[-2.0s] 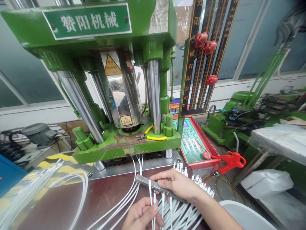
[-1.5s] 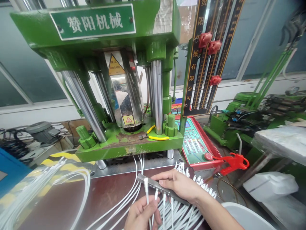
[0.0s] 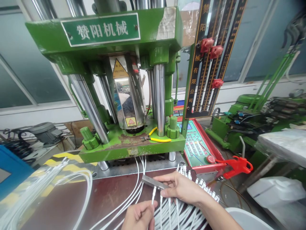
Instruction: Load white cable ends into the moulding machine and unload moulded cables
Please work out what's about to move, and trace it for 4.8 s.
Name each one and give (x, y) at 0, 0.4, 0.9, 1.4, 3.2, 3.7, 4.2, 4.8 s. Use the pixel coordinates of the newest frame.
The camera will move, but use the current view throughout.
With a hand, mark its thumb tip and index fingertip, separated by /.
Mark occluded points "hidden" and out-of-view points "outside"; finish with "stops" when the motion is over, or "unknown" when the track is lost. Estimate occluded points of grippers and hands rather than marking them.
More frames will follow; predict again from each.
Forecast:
grey metal jig bar: (157, 184) (157, 184) (162, 175) (154, 176) (150, 190) stops
grey metal jig bar: hidden hidden hidden hidden hidden hidden (141, 196) (139, 208)
bunch of white cables with bare plugs: (165, 210) (167, 211) (169, 202) (158, 201) hidden hidden hidden hidden
bunch of white cables with moulded plugs: (136, 190) (136, 190) (138, 181) (127, 189) (131, 175) (131, 178) (140, 221) outside
left hand: (158, 201)/(160, 214) (157, 201)/(160, 205) (141, 191)/(136, 183) (141, 176)/(141, 179) (136, 165)/(139, 167) (136, 169)/(140, 171) unknown
right hand: (162, 197)/(154, 181) (163, 198)/(153, 181) (167, 187)/(159, 173) (161, 180)/(151, 174) unknown

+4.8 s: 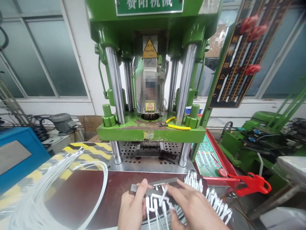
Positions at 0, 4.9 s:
grey metal jig bar: (154, 194) outside
bunch of white cables with moulded plugs: (159, 218) (171, 228)
left hand: (148, 179)/(152, 188) (154, 218)/outside
right hand: (178, 211)/(163, 187) outside

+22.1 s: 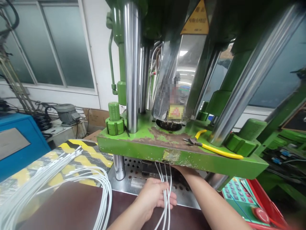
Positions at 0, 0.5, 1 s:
left hand: (168, 183)/(171, 189) (155, 172)/(156, 173) (153, 173)/(156, 166)

